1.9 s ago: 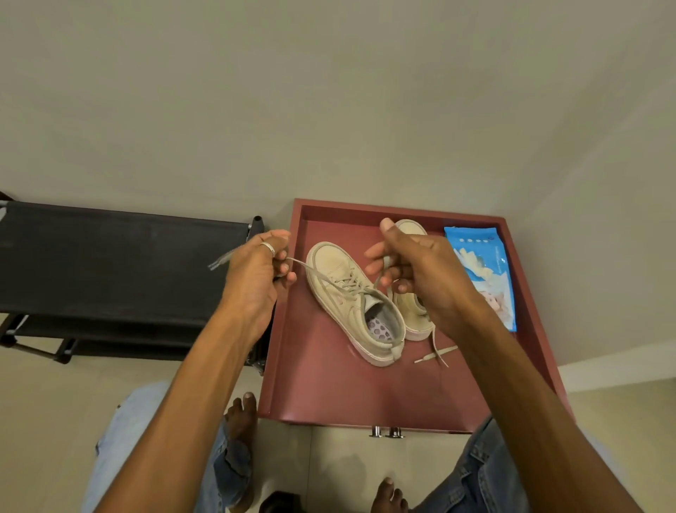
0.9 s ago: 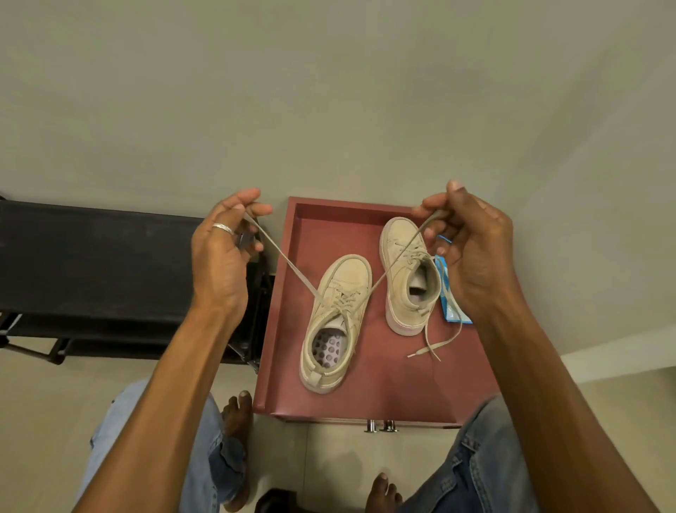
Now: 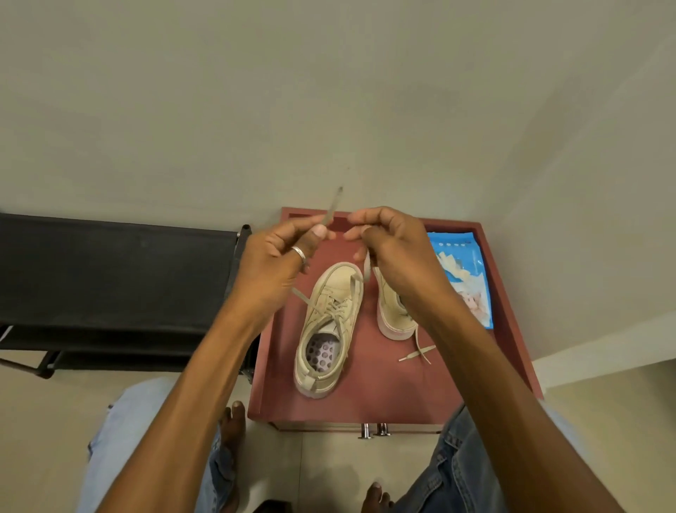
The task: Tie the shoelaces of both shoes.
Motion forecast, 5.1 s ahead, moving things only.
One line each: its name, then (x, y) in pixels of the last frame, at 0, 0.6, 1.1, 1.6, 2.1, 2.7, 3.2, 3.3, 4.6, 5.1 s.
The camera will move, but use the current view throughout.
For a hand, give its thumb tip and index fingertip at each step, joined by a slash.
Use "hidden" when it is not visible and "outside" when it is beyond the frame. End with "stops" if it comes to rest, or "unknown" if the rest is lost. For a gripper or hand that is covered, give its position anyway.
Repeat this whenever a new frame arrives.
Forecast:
left hand: (319, 230)/(327, 216) (353, 262)/(345, 212) (348, 260)/(345, 229) (349, 266)/(365, 252) (339, 244)/(345, 265) (324, 247)/(334, 261) (277, 211)/(314, 226) (284, 221)/(306, 225) (308, 291)/(316, 270) (332, 297)/(327, 282)
right hand: (368, 231)/(350, 222) (348, 216)/(327, 251) (386, 193)/(359, 215) (403, 193)/(367, 232) (374, 196)/(363, 218) (323, 265)/(313, 240) (383, 197)/(378, 204) (393, 198)/(386, 207) (387, 251)/(376, 250) (356, 293)/(335, 275)

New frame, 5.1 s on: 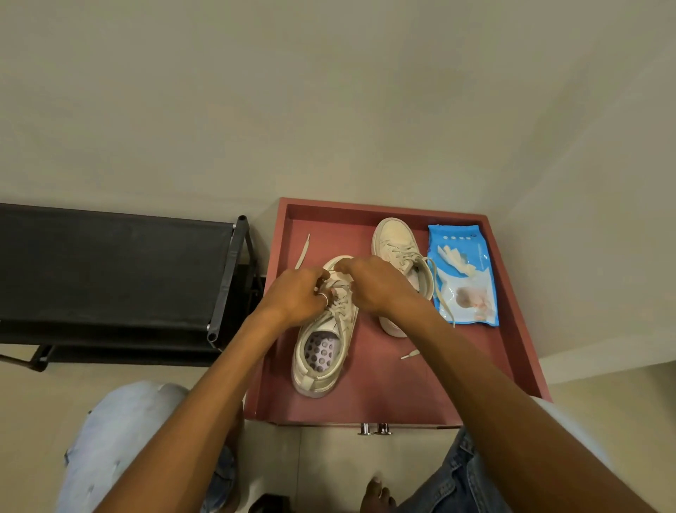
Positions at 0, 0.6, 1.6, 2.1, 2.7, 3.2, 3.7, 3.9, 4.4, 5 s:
left hand: (332, 290)/(327, 275) (333, 271)/(331, 266) (299, 310)/(321, 291) (316, 306)/(321, 302) (299, 307)/(302, 314) (314, 300)/(292, 321) (327, 260)/(338, 263) (328, 253)/(334, 252) (339, 256)/(340, 248) (341, 268)/(341, 260)
right hand: (357, 286)/(335, 268) (345, 268)/(346, 278) (352, 321)/(346, 299) (364, 307)/(369, 316) (367, 301)/(374, 315) (353, 309)/(375, 322) (347, 266)/(342, 263) (344, 254)/(342, 249) (350, 262)/(345, 253) (344, 272)/(347, 260)

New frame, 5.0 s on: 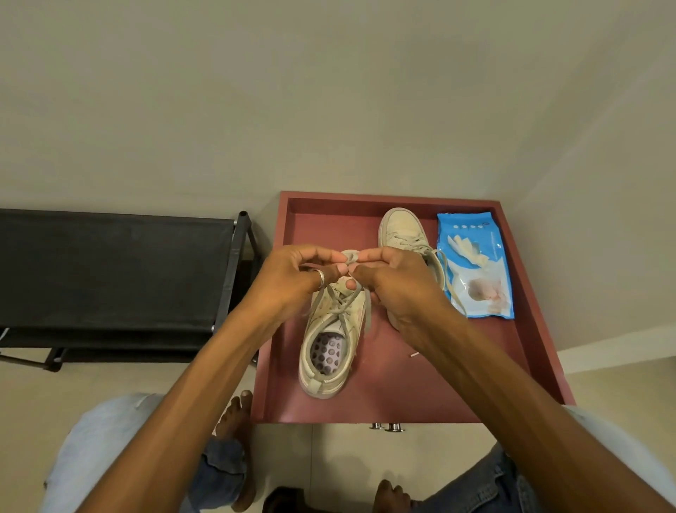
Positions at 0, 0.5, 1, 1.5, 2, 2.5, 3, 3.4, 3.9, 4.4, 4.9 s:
left hand: (345, 270)/(345, 261) (350, 276)/(343, 265) (341, 283)/(336, 291) (346, 272)/(338, 272) (337, 261)/(336, 263) (300, 282)/(295, 287) (298, 290)/(303, 282) (299, 297)/(324, 281) (304, 301)/(329, 294) (305, 299)/(330, 289) (308, 304)/(323, 299)
right hand: (348, 274)/(352, 261) (350, 257)/(343, 261) (354, 266)/(346, 281) (343, 257)/(340, 264) (335, 271)/(337, 266) (395, 296)/(403, 302) (370, 318)/(385, 313) (359, 317)/(363, 297) (351, 309)/(351, 302) (350, 304)/(353, 302) (357, 309)/(364, 315)

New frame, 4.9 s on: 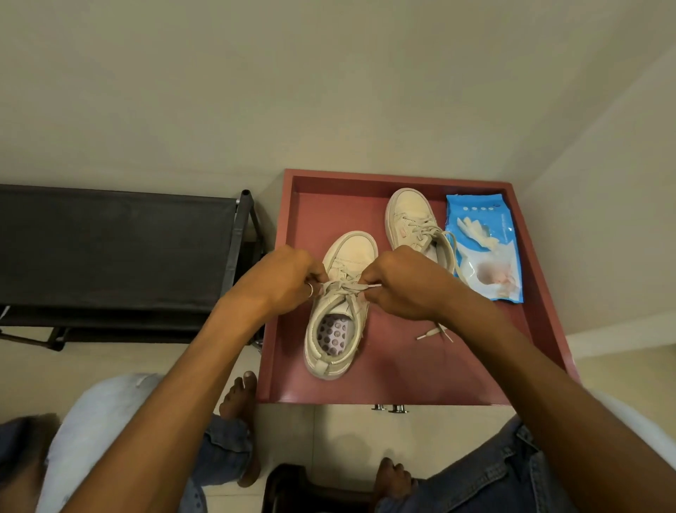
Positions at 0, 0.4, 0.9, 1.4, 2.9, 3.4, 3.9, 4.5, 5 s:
cream sneaker (left foot): (341, 304) (342, 304) (341, 307) (342, 308) (319, 287) stops
cream sneaker (right foot): (417, 250) (417, 250) (417, 250) (417, 250) (417, 250) (416, 251) (411, 256) (384, 293) (383, 293)
left hand: (313, 284)/(328, 280) (296, 287)/(318, 294) (321, 291)/(348, 284) (334, 296)/(321, 315) (304, 286)/(289, 283) (365, 280)/(361, 254) (387, 296)/(385, 277) (394, 304)/(383, 291) (393, 305)/(382, 296)
right hand: (364, 289)/(371, 296) (376, 296)/(383, 301) (343, 288)/(331, 279) (363, 300)/(351, 301) (328, 297)/(336, 291) (412, 274)/(418, 260) (432, 295)/(422, 281) (410, 306)/(407, 304) (402, 304)/(409, 295)

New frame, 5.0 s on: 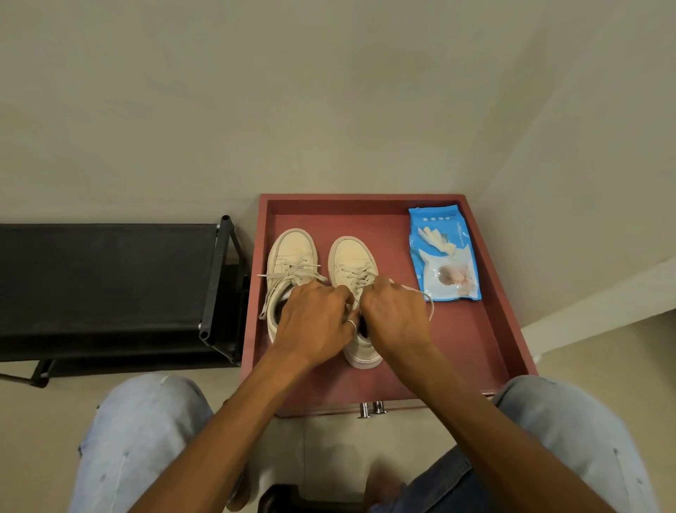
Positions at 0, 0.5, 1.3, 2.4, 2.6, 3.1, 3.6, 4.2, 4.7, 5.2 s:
cream sneaker (right foot): (356, 300) (356, 313) (360, 313) stops
left hand: (358, 305)/(349, 299) (341, 319)/(331, 322) (358, 319)/(354, 296) (391, 256)/(400, 263) (375, 234)/(383, 246) (345, 251)/(344, 273) (345, 283)/(337, 298) (357, 260)/(366, 291) (358, 265)/(340, 285) (347, 259)/(339, 283)
right hand: (368, 304)/(374, 297) (373, 327)/(374, 318) (365, 320)/(378, 287) (386, 206)/(379, 231) (392, 205)/(380, 212) (390, 224)/(382, 248) (380, 217)/(375, 247) (366, 278)/(350, 261) (356, 290)/(365, 289) (405, 261)/(388, 260)

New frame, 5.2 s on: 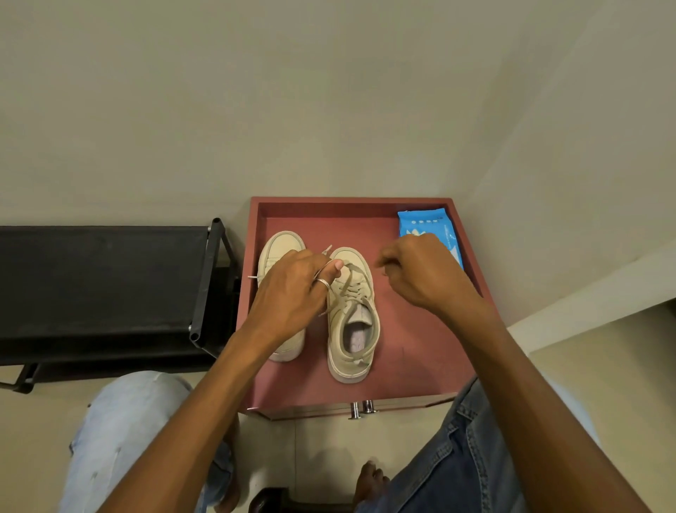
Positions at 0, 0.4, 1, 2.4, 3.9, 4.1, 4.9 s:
left hand: (335, 260)/(328, 283) (345, 265)/(333, 287) (350, 269)/(334, 291) (341, 301)/(345, 303) (349, 269)/(358, 278) (351, 269)/(361, 268) (359, 277)/(358, 261)
right hand: (392, 262)/(376, 261) (359, 279)/(352, 278) (375, 271)/(365, 258) (383, 288)/(369, 286) (357, 271)/(353, 278) (367, 272)/(361, 272) (366, 280)/(361, 267)

